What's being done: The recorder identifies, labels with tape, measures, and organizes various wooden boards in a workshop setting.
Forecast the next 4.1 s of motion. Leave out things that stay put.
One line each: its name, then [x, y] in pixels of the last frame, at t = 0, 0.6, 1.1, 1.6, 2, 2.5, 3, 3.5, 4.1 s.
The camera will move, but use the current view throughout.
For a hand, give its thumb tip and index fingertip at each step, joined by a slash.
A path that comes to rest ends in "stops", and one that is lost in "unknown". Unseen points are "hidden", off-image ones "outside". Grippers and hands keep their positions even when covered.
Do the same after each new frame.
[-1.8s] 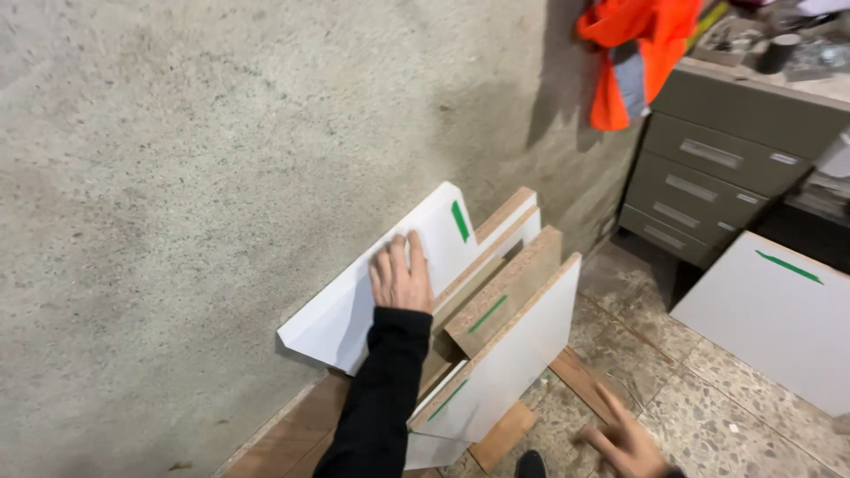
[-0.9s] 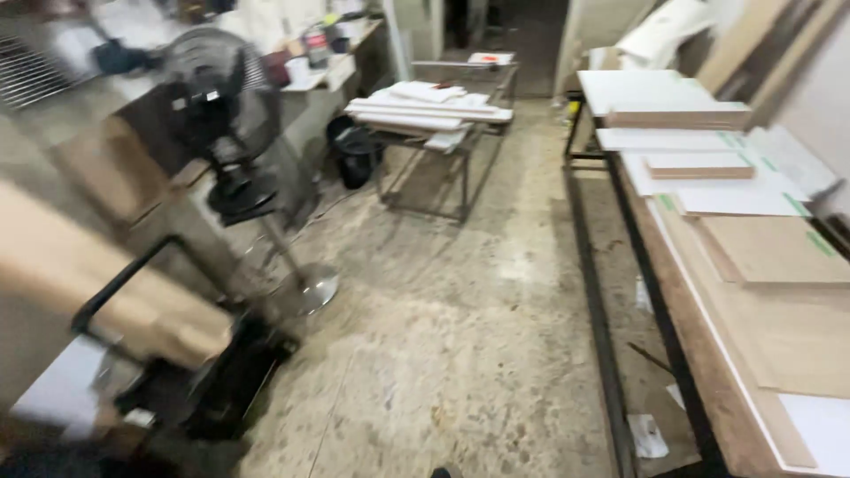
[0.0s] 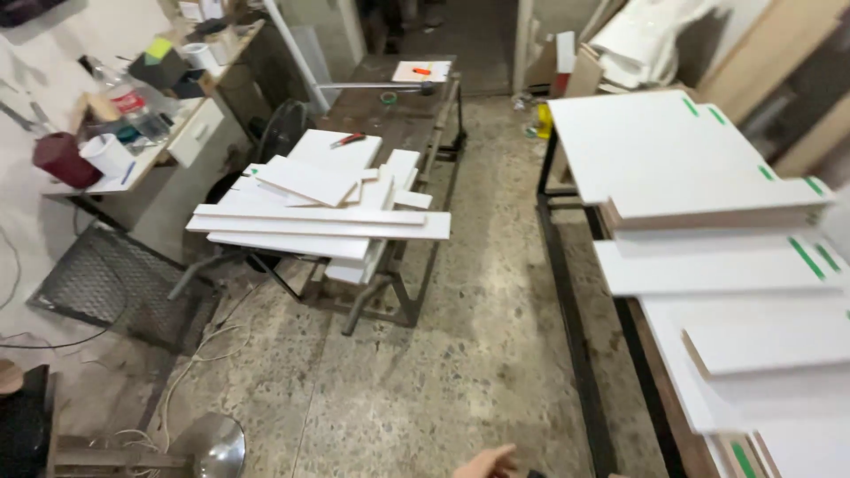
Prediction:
orange and black utility knife: [348, 139] [348, 139] [348, 139] [348, 139] [348, 139] [362, 128] [367, 122] stops
left hand: [496, 457]/[504, 436] [425, 191]/[425, 200] [425, 137]/[420, 146] [405, 144]/[393, 159] [379, 178]/[375, 198] [359, 162]/[342, 176] [352, 161]/[341, 177] [362, 164]/[360, 179] [359, 165]/[367, 184]

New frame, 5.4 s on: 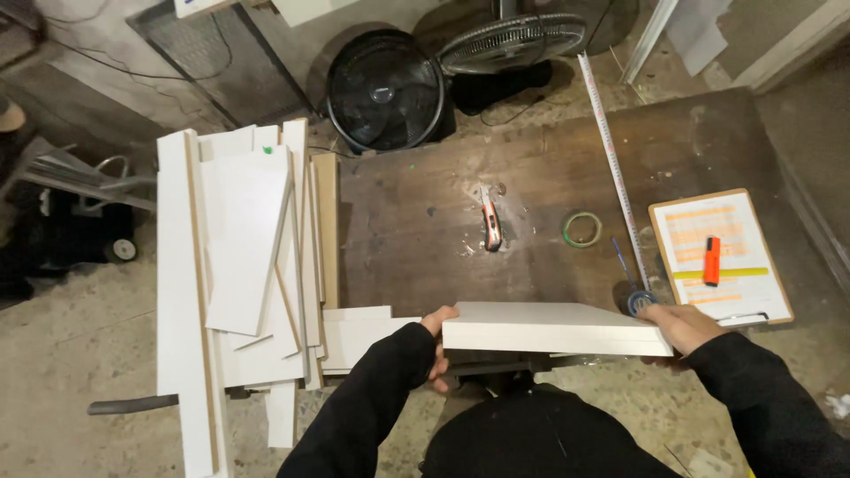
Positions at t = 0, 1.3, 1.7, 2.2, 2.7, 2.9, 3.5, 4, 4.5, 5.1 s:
pair of stacked white rectangular boards: [555, 328] [540, 324] [526, 313] [509, 303] [515, 309] [522, 314] [594, 347] [475, 322] [464, 338] [510, 336]
left hand: [453, 307]/[468, 337] [452, 313]/[436, 290] [442, 303]/[430, 282] [436, 303]/[428, 282] [434, 310]/[420, 286] [452, 322]/[424, 294] [639, 353]/[600, 332] [294, 343]/[308, 340] [322, 352]/[342, 342] [421, 292]/[413, 303]
right hand: [644, 311]/[634, 325] [611, 347]/[637, 313] [600, 352]/[631, 309] [575, 338]/[588, 300] [587, 327]/[600, 294] [589, 329]/[600, 297] [594, 355]/[601, 333] [631, 356]/[657, 279] [604, 394]/[600, 320] [607, 316]/[610, 314]

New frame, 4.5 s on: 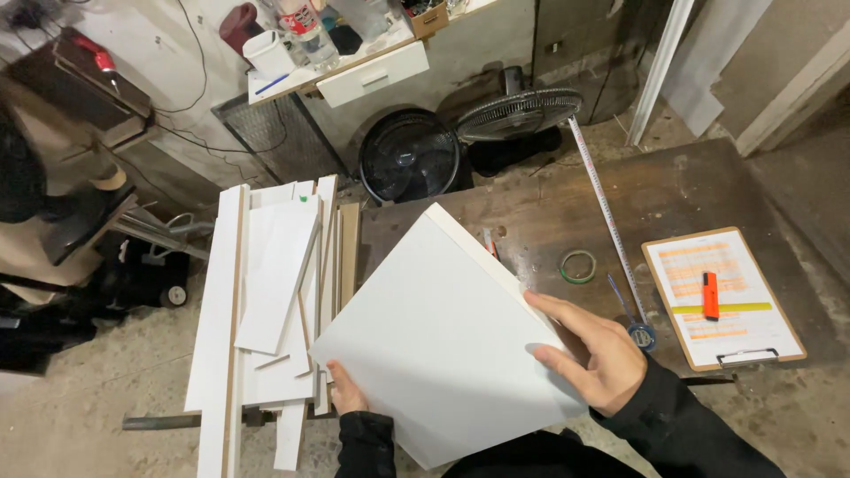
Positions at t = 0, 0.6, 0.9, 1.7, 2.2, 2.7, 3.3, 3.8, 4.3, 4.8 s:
pair of stacked white rectangular boards: [445, 339] [508, 363] [534, 392] [530, 336] [523, 325] [525, 327] [525, 318] [525, 312] [527, 308] [512, 306]
left hand: [327, 364]/[348, 363] [419, 312]/[414, 327] [452, 329]/[442, 349] [456, 299]/[443, 315] [467, 330]/[441, 331] [469, 344]/[447, 340] [468, 336]/[451, 335] [470, 332]/[451, 328] [470, 346]/[451, 336] [444, 359]/[439, 355]
right hand: [539, 355]/[535, 293] [596, 342]/[604, 343] [607, 371]/[621, 380] [589, 316]/[609, 322] [581, 342]/[611, 322] [579, 363]/[614, 340] [579, 351]/[610, 332] [580, 340]/[616, 321] [597, 393]/[630, 363] [608, 465]/[632, 447]

